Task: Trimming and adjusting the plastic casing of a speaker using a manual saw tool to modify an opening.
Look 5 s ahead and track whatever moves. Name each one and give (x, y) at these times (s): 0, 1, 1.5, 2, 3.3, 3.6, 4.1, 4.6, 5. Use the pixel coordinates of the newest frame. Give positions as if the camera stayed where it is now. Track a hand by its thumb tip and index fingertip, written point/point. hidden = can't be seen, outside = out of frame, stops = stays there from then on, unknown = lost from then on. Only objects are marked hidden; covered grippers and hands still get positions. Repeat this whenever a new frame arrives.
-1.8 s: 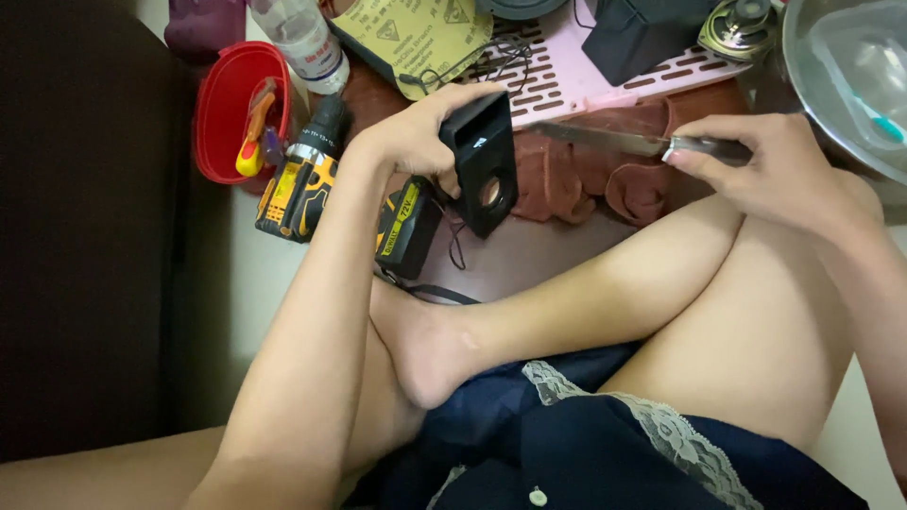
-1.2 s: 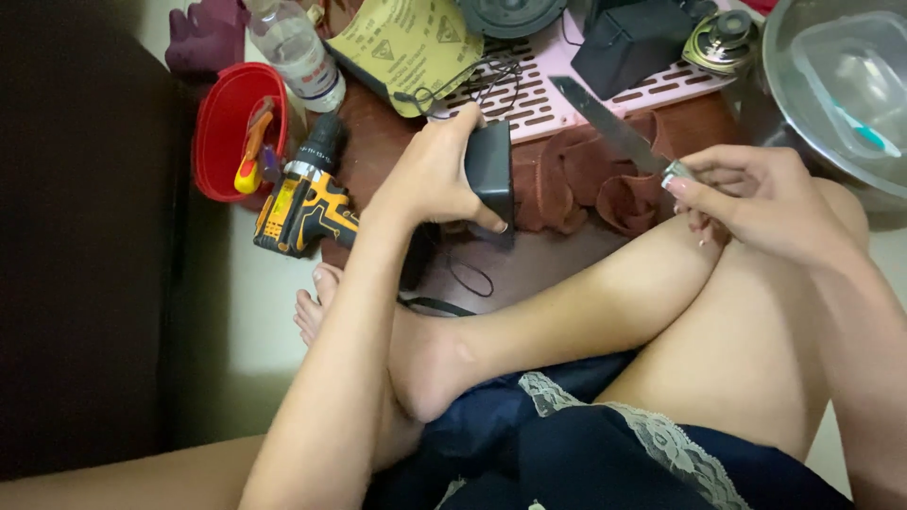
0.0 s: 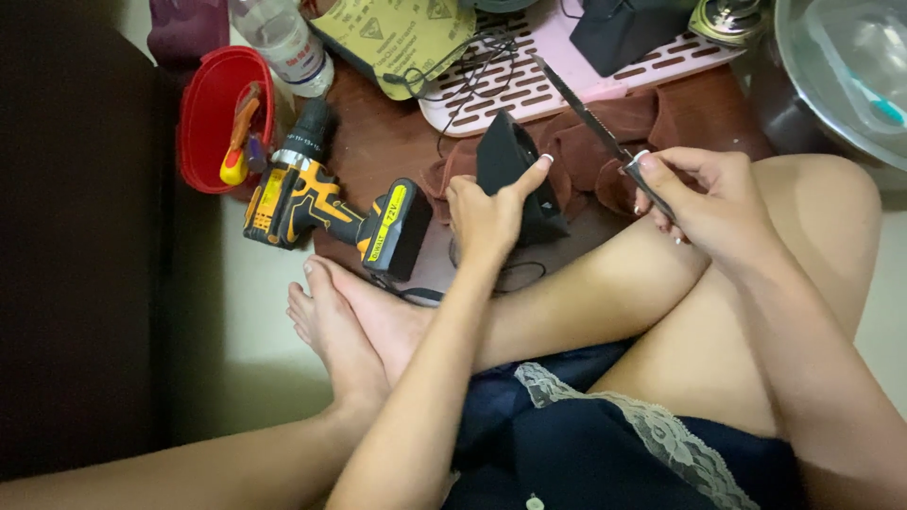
small black speaker box with silver cone: (519, 176) (446, 168) (437, 156) (444, 162) (405, 128) (410, 131) (416, 127) (413, 126) (409, 131)
serrated hand saw with dark handle: (618, 152) (645, 130) (638, 135) (635, 141) (553, 183) (547, 180) (552, 183) (552, 184) (547, 179)
left hand: (540, 162)/(484, 191) (374, 128)/(466, 113) (349, 128)/(413, 104) (348, 145)/(407, 122) (315, 81)/(385, 84) (320, 84)/(385, 83) (330, 77)/(394, 82) (331, 76)/(385, 85) (318, 86)/(386, 96)
right hand: (648, 163)/(634, 181) (670, 141)/(652, 158) (662, 143)/(641, 158) (659, 146)/(640, 163) (592, 210)/(585, 182) (588, 204)/(579, 181) (590, 213)/(580, 190) (594, 212)/(583, 187) (585, 205)/(575, 188)

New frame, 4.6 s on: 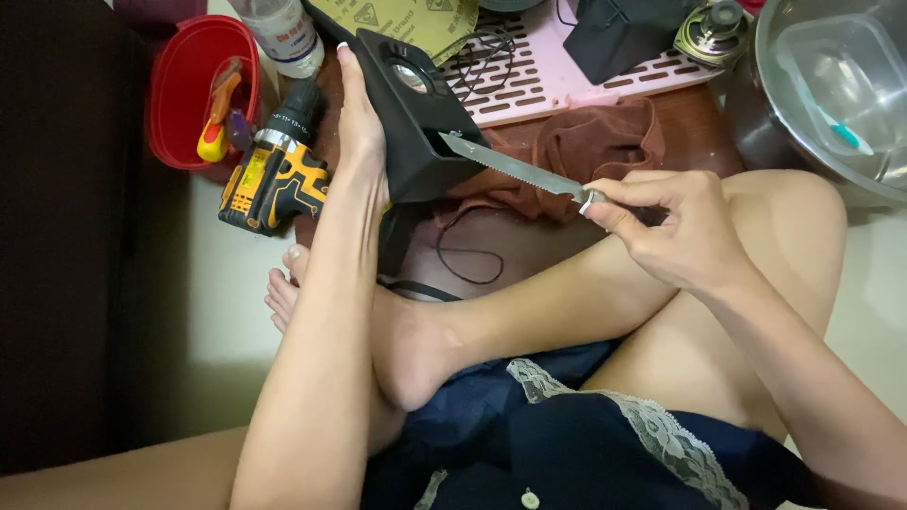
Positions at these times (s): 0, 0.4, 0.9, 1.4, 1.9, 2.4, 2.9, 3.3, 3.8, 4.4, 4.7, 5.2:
serrated hand saw with dark handle: (558, 184) (555, 178) (547, 185) (534, 192) (535, 189) (546, 193) (538, 195) (539, 190) (545, 196) (545, 194) (553, 189) (560, 187)
left hand: (342, 55)/(390, 74) (326, 66)/(392, 84) (328, 67)/(373, 78) (327, 74)/(374, 77) (323, 73)/(371, 81) (347, 66)/(387, 82) (327, 69)/(387, 86) (327, 77)/(393, 91) (328, 74)/(396, 87) (323, 69)/(388, 98) (320, 86)/(395, 91) (322, 92)/(403, 98)
right hand: (598, 214)/(588, 188) (591, 206)/(582, 188) (587, 209)/(577, 185) (572, 215)/(560, 190) (574, 216)/(565, 194) (593, 221)/(581, 194) (578, 225)/(570, 202) (579, 221)/(572, 196) (583, 224)/(575, 199) (581, 210)/(566, 199) (596, 217)/(585, 188) (600, 212)/(591, 186)

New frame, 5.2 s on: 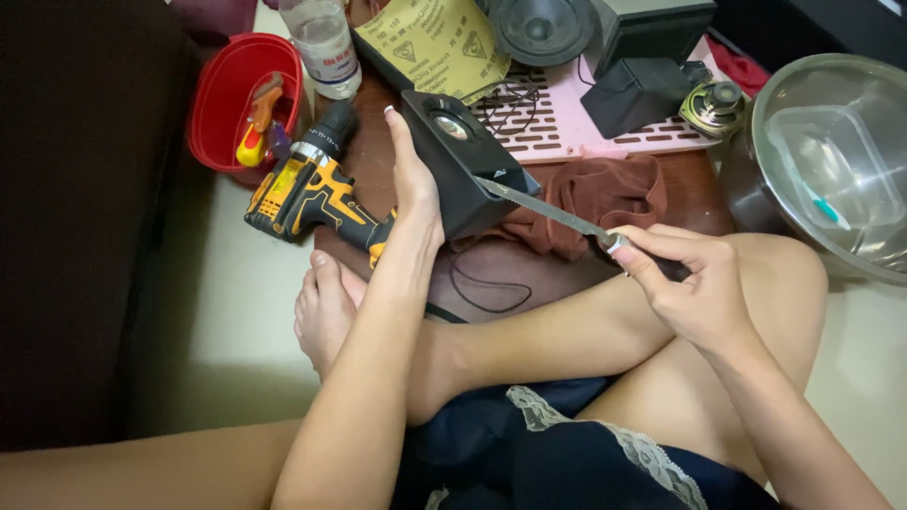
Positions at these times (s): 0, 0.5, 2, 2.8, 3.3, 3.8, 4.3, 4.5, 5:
small black speaker box with silver cone: (465, 163) (469, 167) (467, 166) (464, 168) (474, 163) (457, 154) (453, 161) (454, 162) (435, 157)
serrated hand saw with dark handle: (585, 227) (591, 222) (590, 224) (589, 219) (585, 212) (582, 202) (572, 203) (573, 208) (625, 186)
left hand: (385, 117)/(448, 131) (387, 123)/(443, 136) (383, 121)/(438, 136) (378, 128)/(444, 133) (414, 92)/(449, 126) (386, 91)/(425, 118) (384, 98)/(429, 123) (390, 93)/(425, 122) (358, 125)/(415, 122)
right hand: (619, 252)/(613, 228) (627, 250)/(622, 225) (629, 249)/(621, 225) (627, 244)/(619, 219) (622, 224)/(609, 215) (622, 218)/(609, 209) (612, 218)/(598, 210) (611, 219)/(597, 214) (652, 199)/(641, 196)

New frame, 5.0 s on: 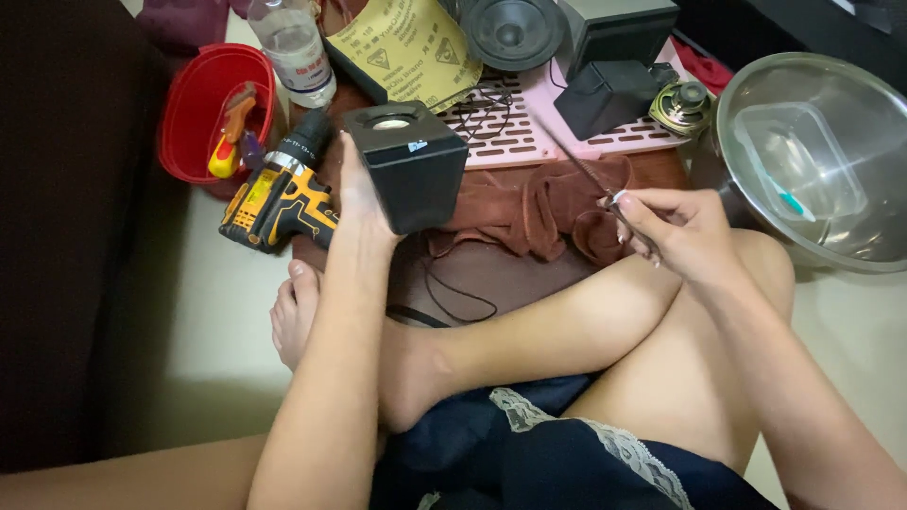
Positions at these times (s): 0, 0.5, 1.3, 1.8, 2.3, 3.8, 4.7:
small black speaker box with silver cone: (411, 164) (445, 172) (454, 168) (460, 168) (480, 172) (506, 222) (497, 201)
serrated hand saw with dark handle: (598, 187) (623, 175) (615, 179) stops
left hand: (331, 134)/(390, 130) (340, 141)/(393, 136) (370, 217)/(404, 204) (384, 226)/(414, 211) (398, 131)/(443, 117) (487, 139)/(504, 184) (512, 183)/(476, 147)
right hand: (625, 199)/(614, 196) (638, 184)/(616, 201) (631, 187)/(618, 210) (632, 188)/(619, 208) (633, 194)/(616, 211) (631, 190)/(617, 207) (634, 199)/(612, 200)

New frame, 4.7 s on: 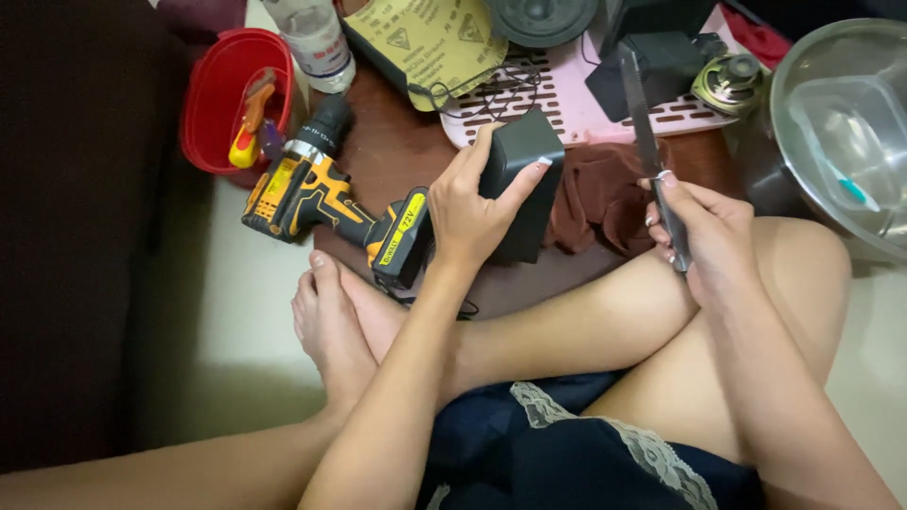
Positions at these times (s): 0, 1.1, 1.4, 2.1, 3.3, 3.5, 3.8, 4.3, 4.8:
small black speaker box with silver cone: (522, 184) (508, 178) (507, 171) (521, 171) stops
left hand: (537, 165)/(499, 125) (500, 140)/(485, 120) (511, 146)/(476, 122) (539, 173)/(489, 132) (560, 206)/(501, 101) (559, 213)/(501, 99) (548, 215)/(497, 105) stops

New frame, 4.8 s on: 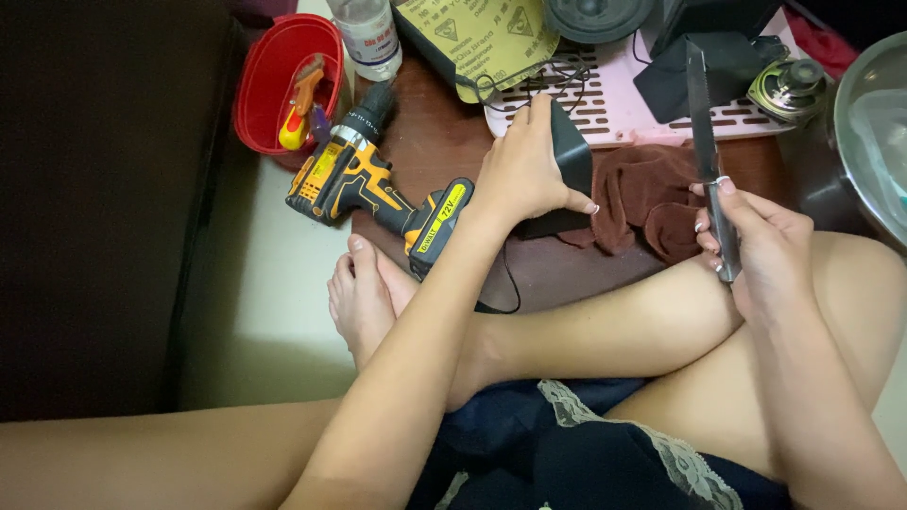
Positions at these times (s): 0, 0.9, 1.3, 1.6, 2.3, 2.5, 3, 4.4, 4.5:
small black speaker box with silver cone: (564, 167) (563, 167) (561, 166) (561, 165) (560, 166) (561, 165) (549, 153) (559, 164) (561, 165)
serrated hand saw with dark handle: (709, 164) (753, 134) (748, 141) (757, 139) (760, 138) (771, 128) (695, 173) (652, 239) (657, 239)
left hand: (587, 212)/(546, 98) (589, 207)/(539, 100) (587, 204)/(536, 97) (586, 202)/(534, 99) (586, 203)/(534, 99) (585, 202)/(535, 103) (575, 189)/(529, 89) (556, 219)/(560, 113) (553, 221)/(566, 112)
right hand: (728, 184)/(700, 187) (773, 153)/(727, 165) (768, 159)/(721, 172) (778, 157)/(733, 169) (782, 153)/(735, 166) (782, 144)/(745, 154) (720, 204)/(700, 201) (693, 259)/(687, 246) (696, 261)/(690, 250)

